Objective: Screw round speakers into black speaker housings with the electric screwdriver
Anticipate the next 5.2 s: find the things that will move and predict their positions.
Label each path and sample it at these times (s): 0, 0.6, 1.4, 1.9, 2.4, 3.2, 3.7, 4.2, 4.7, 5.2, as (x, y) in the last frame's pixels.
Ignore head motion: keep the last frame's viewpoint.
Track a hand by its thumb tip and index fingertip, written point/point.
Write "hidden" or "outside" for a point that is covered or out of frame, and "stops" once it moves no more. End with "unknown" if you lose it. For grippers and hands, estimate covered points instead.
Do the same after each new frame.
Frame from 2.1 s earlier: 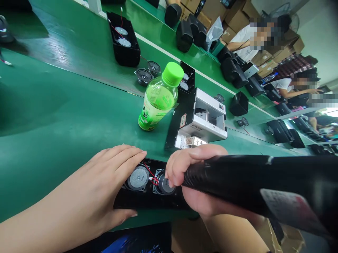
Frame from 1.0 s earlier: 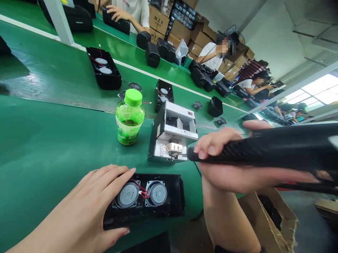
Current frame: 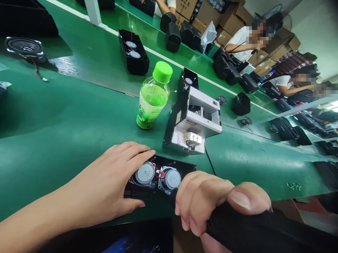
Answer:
black electric screwdriver: hidden (226, 224) outside outside (319, 131) (266, 138) (255, 132) (248, 151) (232, 154) outside
left hand: (134, 194)/(153, 156) (136, 196)/(155, 156) (141, 200)/(154, 158) (128, 174)/(143, 163) (129, 174)/(143, 166) (129, 176)/(141, 169) (128, 175)/(143, 170) (131, 179)/(144, 172) (134, 182)/(145, 173) (132, 181)/(143, 168)

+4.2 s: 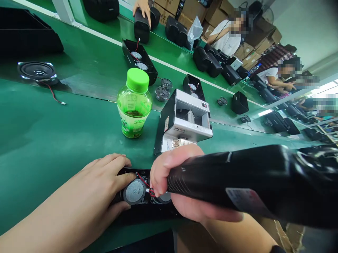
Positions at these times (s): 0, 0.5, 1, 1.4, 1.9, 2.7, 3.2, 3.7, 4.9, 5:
black electric screwdriver: (238, 179) (220, 180) hidden (334, 135) hidden hidden outside hidden hidden hidden
black speaker housing with two speakers: (149, 195) (150, 196) (151, 189) (151, 190) (150, 192) (150, 191) (150, 193) (151, 193) (156, 199) (154, 200)
left hand: (121, 195)/(135, 186) (125, 199)/(137, 186) (123, 196)/(135, 181) (125, 193)/(132, 183) (125, 197)/(136, 183) (124, 201)/(135, 186) (124, 201)/(134, 188) (124, 198)/(132, 189) (136, 226)/(127, 166) (138, 230)/(128, 167)
right hand: (235, 220)/(161, 163) (215, 227)/(154, 165) unknown

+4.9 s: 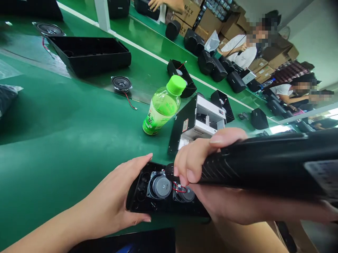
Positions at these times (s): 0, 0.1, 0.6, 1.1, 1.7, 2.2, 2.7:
black electric screwdriver: (264, 165) (243, 164) (225, 166) (231, 169) (223, 161) outside hidden
left hand: (147, 216)/(147, 158) (150, 219)/(148, 159) (150, 217)/(149, 158) (147, 209)/(150, 157) (141, 202)/(144, 155) (137, 201)/(142, 156) (144, 207)/(146, 155)

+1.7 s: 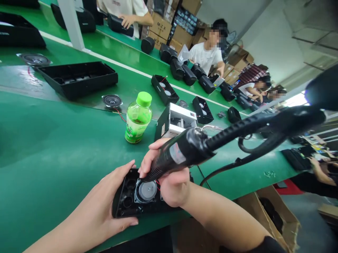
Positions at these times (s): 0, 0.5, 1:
black electric screwdriver: (177, 155) (247, 134) (230, 214)
right hand: (199, 182)/(159, 148) (275, 136)/(213, 124) (241, 199)/(239, 197)

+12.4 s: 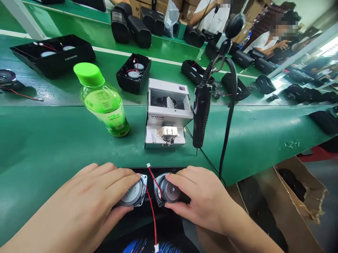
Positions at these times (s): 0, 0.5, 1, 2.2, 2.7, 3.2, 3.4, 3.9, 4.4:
black electric screwdriver: (201, 114) (201, 114) (201, 114) (201, 114) (201, 114) (222, 114) (249, 115) (255, 115) (260, 116)
black speaker housing: (154, 193) (150, 190) (151, 190) (150, 189) (144, 189) (136, 189) (132, 191) (130, 195) (130, 194)
round speaker with red wire: (132, 190) (137, 191) hidden (136, 188) (132, 186) (128, 183) hidden hidden hidden
round speaker with red wire: (169, 190) (166, 186) (165, 187) (163, 187) (166, 186) (157, 183) stops
left hand: (122, 195)/(138, 185) (121, 202)/(143, 183) unknown
right hand: (162, 200)/(167, 182) (164, 205)/(165, 180) (167, 198)/(164, 183) (165, 202)/(162, 181) (195, 152)/(193, 135) (210, 111)/(206, 111) (251, 116)/(226, 111) (260, 125)/(228, 114) (266, 128)/(228, 118)

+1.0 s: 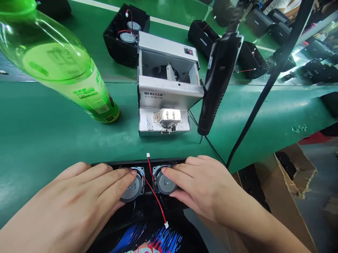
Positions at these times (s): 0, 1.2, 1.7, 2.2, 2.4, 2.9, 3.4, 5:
black electric screwdriver: (217, 84) (217, 84) (217, 84) (251, 88) (320, 82) outside hidden hidden
black speaker housing: (149, 183) (149, 182) (141, 182) (132, 183) (128, 185) (126, 188) (126, 187) (123, 185)
round speaker with red wire: hidden (132, 182) (127, 180) (122, 178) hidden hidden hidden hidden
round speaker with red wire: (165, 180) (163, 178) (167, 185) (155, 182) (155, 179) (155, 176) (154, 176) (151, 177)
right hand: (168, 190)/(164, 175) (166, 194)/(161, 172) (205, 142)/(204, 121) (233, 83)/(220, 88) (316, 87)/(253, 85) outside/(262, 88) outside/(264, 93) unknown

